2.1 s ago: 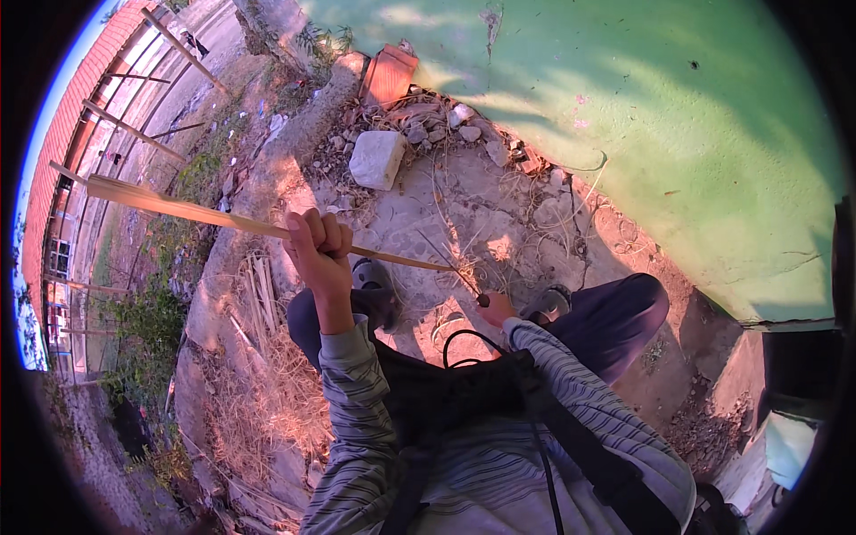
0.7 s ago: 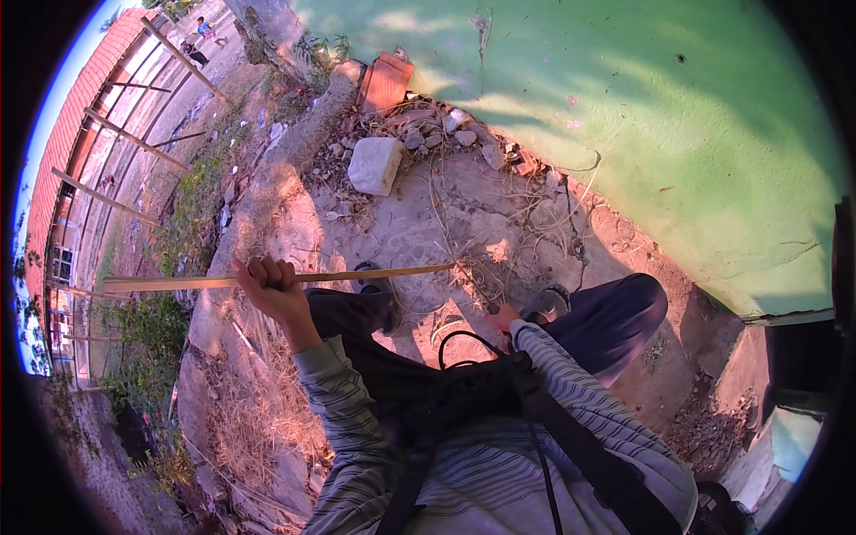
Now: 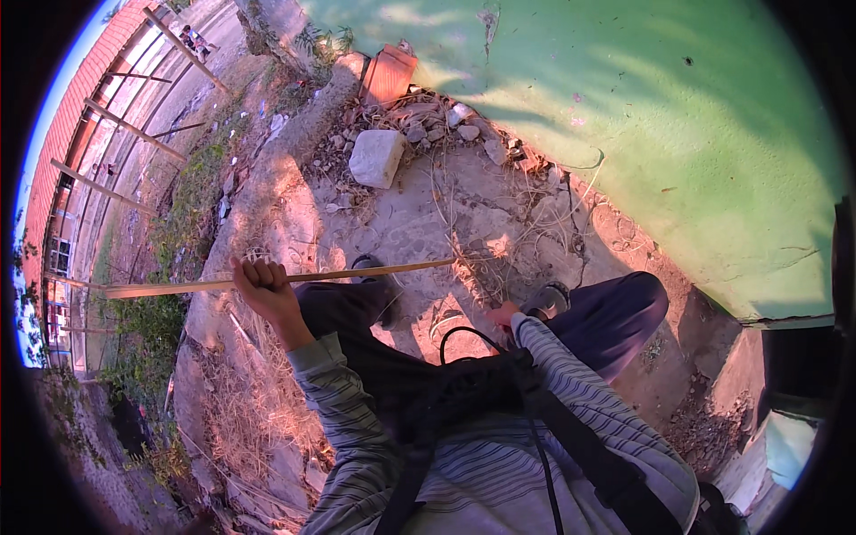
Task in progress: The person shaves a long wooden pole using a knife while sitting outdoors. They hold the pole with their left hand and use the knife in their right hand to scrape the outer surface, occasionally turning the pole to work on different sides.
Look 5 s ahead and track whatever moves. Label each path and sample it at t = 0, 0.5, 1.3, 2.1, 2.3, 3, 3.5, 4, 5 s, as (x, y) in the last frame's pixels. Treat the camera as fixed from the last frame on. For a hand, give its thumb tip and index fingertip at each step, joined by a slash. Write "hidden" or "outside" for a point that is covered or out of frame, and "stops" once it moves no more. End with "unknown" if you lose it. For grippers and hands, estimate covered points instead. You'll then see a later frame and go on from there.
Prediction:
long wooden pole: (274, 281) (262, 296) (289, 337) (310, 349) (304, 348) (300, 340) (303, 339) (300, 339) (311, 346)
long knife with dark handle: (475, 285) (465, 262) (389, 275) (389, 278) (383, 283) (384, 289) (432, 266) (412, 272) (427, 268)
left hand: (235, 258)/(254, 283) (258, 277)/(277, 288) (309, 300)/(335, 321) (339, 307)/(355, 328) (333, 310)/(349, 330) (325, 304)/(342, 327) (336, 299)/(348, 324) (328, 296)/(342, 321) (345, 304)/(356, 327)
right hand: (487, 313)/(500, 317) (474, 292)/(486, 300) (441, 327)/(448, 317) (445, 326)/(452, 318) (444, 325)/(452, 318) (448, 326)/(453, 316) (459, 311)/(467, 305) (455, 319)/(459, 311) (459, 314)/(467, 309)

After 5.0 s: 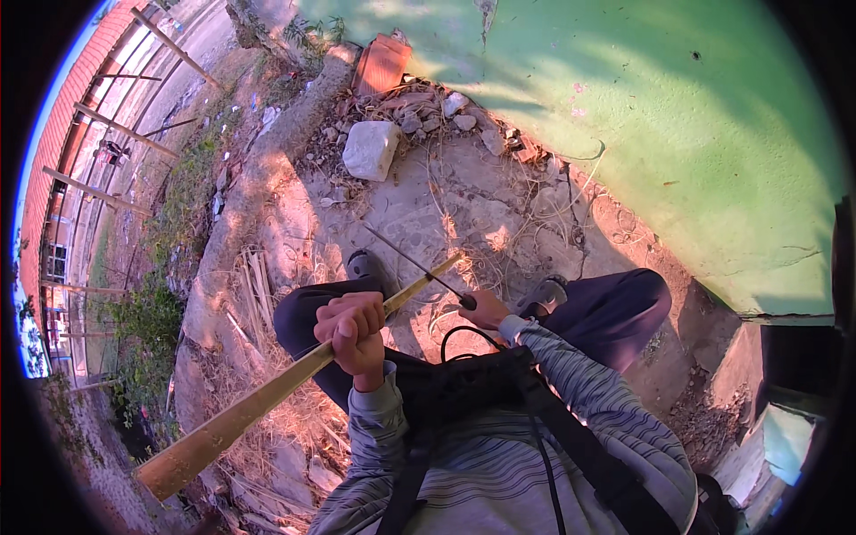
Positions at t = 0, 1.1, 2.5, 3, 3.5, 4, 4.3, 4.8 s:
long wooden pole: (308, 365) (290, 363) (275, 346) (286, 352) (290, 330) (294, 337) (291, 333) (294, 345)
long knife with dark handle: (421, 267) (416, 274) (441, 262) (399, 262) (388, 251) (360, 266) stops
left hand: (340, 322)/(352, 342) (319, 323)/(334, 343) (291, 351)/(328, 330) (289, 354)/(345, 341) (300, 313)/(340, 327) (313, 296)/(335, 323) (303, 298)/(328, 324) (320, 306)/(338, 334)
right hand: (456, 313)/(463, 307) (457, 313)/(465, 309) (466, 303)/(476, 300) (443, 325)/(455, 324) (438, 315)/(446, 314) (434, 324)/(445, 317) stops

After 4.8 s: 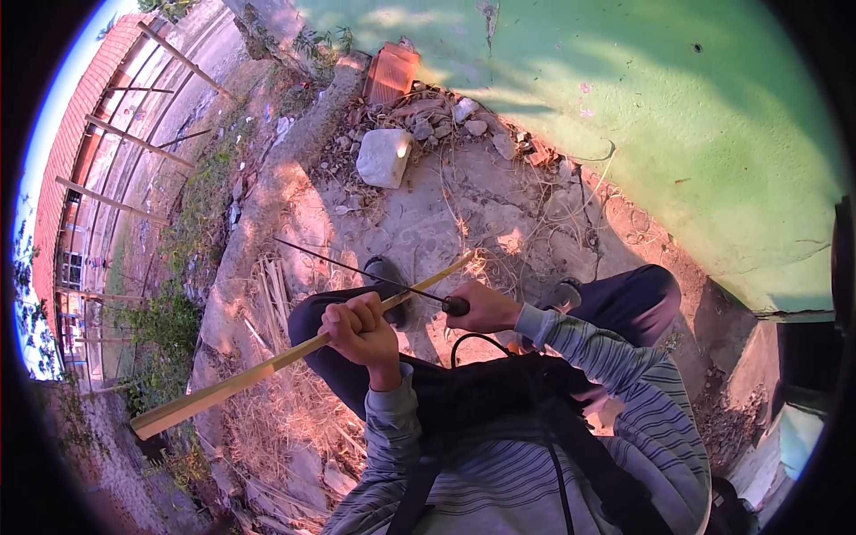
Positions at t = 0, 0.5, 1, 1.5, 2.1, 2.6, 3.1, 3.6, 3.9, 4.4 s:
long wooden pole: (305, 348) (307, 353) (307, 352) (307, 347) (308, 350) (308, 360) (305, 353) (300, 325) (292, 283) (290, 296)
long knife with dark handle: (374, 277) (357, 284) (392, 267) (388, 260) (439, 256) (461, 257) (474, 254) (486, 249) (489, 258) (488, 276)
left hand: (330, 310)/(349, 337) (332, 311)/(348, 339) (334, 309)/(349, 337) (345, 301)/(358, 330) (354, 303)/(363, 333) (348, 310)/(358, 339) (344, 308)/(355, 338) (317, 299)/(333, 326) (268, 265)/(286, 290) (266, 279)/(285, 303)
right hand: (444, 326)/(454, 316) (439, 326)/(448, 316) (456, 309)/(462, 302) (451, 312)/(460, 309) (480, 298)/(484, 290) (491, 294)/(497, 287) (497, 289)/(508, 285) (495, 282)/(508, 277) (511, 292)/(518, 288) (502, 297)/(507, 301)

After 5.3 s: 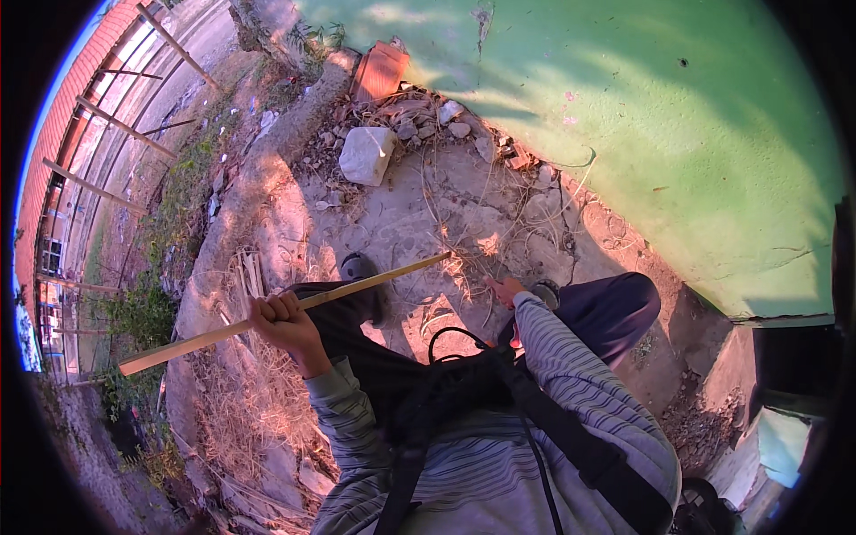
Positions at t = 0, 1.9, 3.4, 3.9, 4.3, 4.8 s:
long wooden pole: (288, 309) (290, 307) (285, 333) (300, 357) (306, 368) (308, 364)
long knife with dark handle: (473, 270) (485, 269) (388, 249) (355, 289) stops
left hand: (250, 299)/(271, 321) (258, 295)/(278, 319) (303, 304)/(318, 331) (339, 328)/(341, 342) (355, 334)/(350, 346) (359, 332)/(352, 343)
right hand: (485, 283)/(499, 296) (499, 277)/(509, 301) (432, 297)/(437, 291) (427, 323)/(434, 314) (435, 325)/(442, 314) (437, 322)/(440, 311)

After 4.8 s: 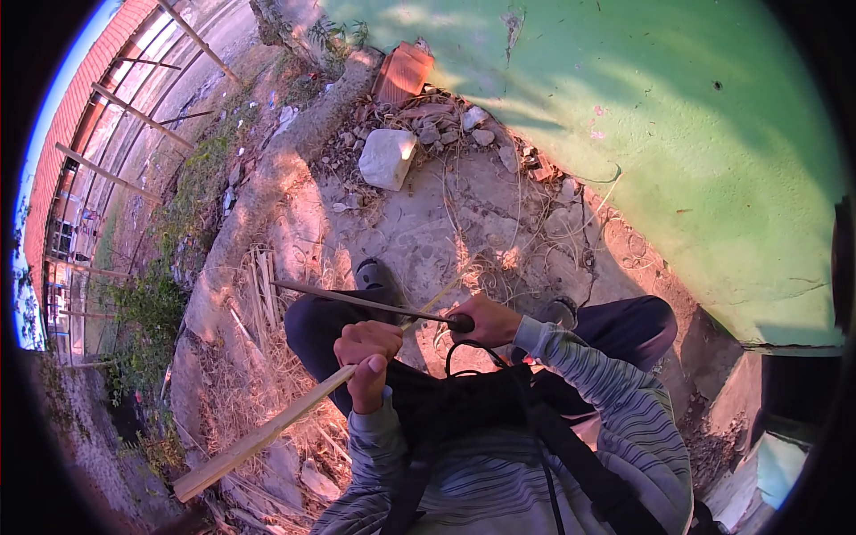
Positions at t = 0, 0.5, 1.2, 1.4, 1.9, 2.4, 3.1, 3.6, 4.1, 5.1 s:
long wooden pole: (322, 389) (318, 383) (311, 364) (309, 369) (313, 368) (311, 374) (290, 359) (314, 365) (321, 381) (316, 364)
long knife with dark handle: (374, 305) (371, 301) (386, 286) (380, 294) (406, 273) (426, 265) (456, 256) (399, 286) (407, 276) (397, 282)
left hand: (378, 362)/(368, 367) (366, 353)/(359, 366) (361, 341)/(358, 353) (363, 339)/(356, 352) (373, 337)/(363, 352) (377, 343)/(369, 353) (344, 322)/(355, 342) (368, 327)/(368, 346) (375, 332)/(375, 353) (367, 323)/(368, 345)
right hand: (454, 342)/(458, 331) (450, 336)/(452, 326) (457, 328)/(463, 322) (458, 329)/(465, 322) (464, 319)/(469, 313) (472, 307)/(477, 301) (483, 308)/(493, 304) (445, 337)/(460, 331) (455, 329)/(465, 327) (456, 328)/(466, 326)

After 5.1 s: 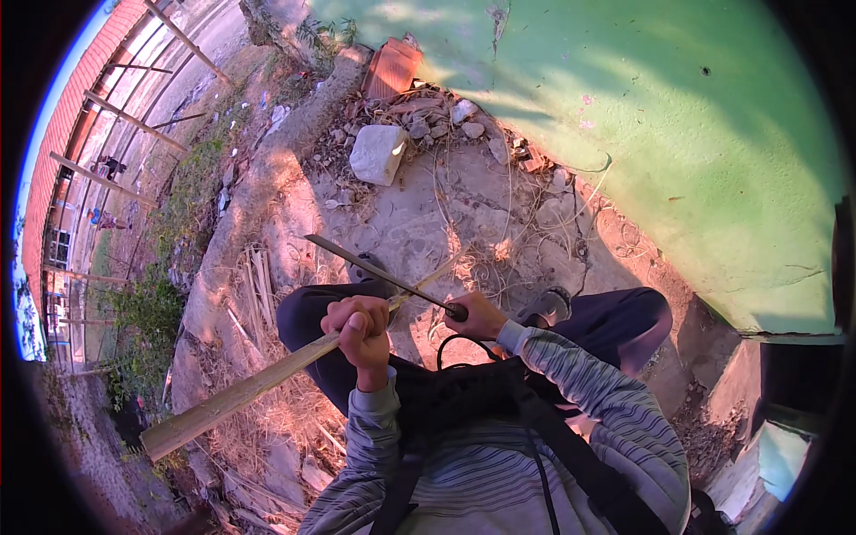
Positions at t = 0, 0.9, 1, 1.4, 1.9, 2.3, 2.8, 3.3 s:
long knife with dark handle: (387, 276) (388, 265) (375, 274) (426, 254) (421, 253) (440, 251) (428, 262) (451, 255)
right hand: (446, 320)/(456, 318) (445, 312)/(453, 310) (441, 317)/(450, 313) (466, 302)/(475, 299) (457, 301)/(466, 299) (469, 296)/(476, 294) (462, 305)/(470, 302) (474, 301)/(482, 299)

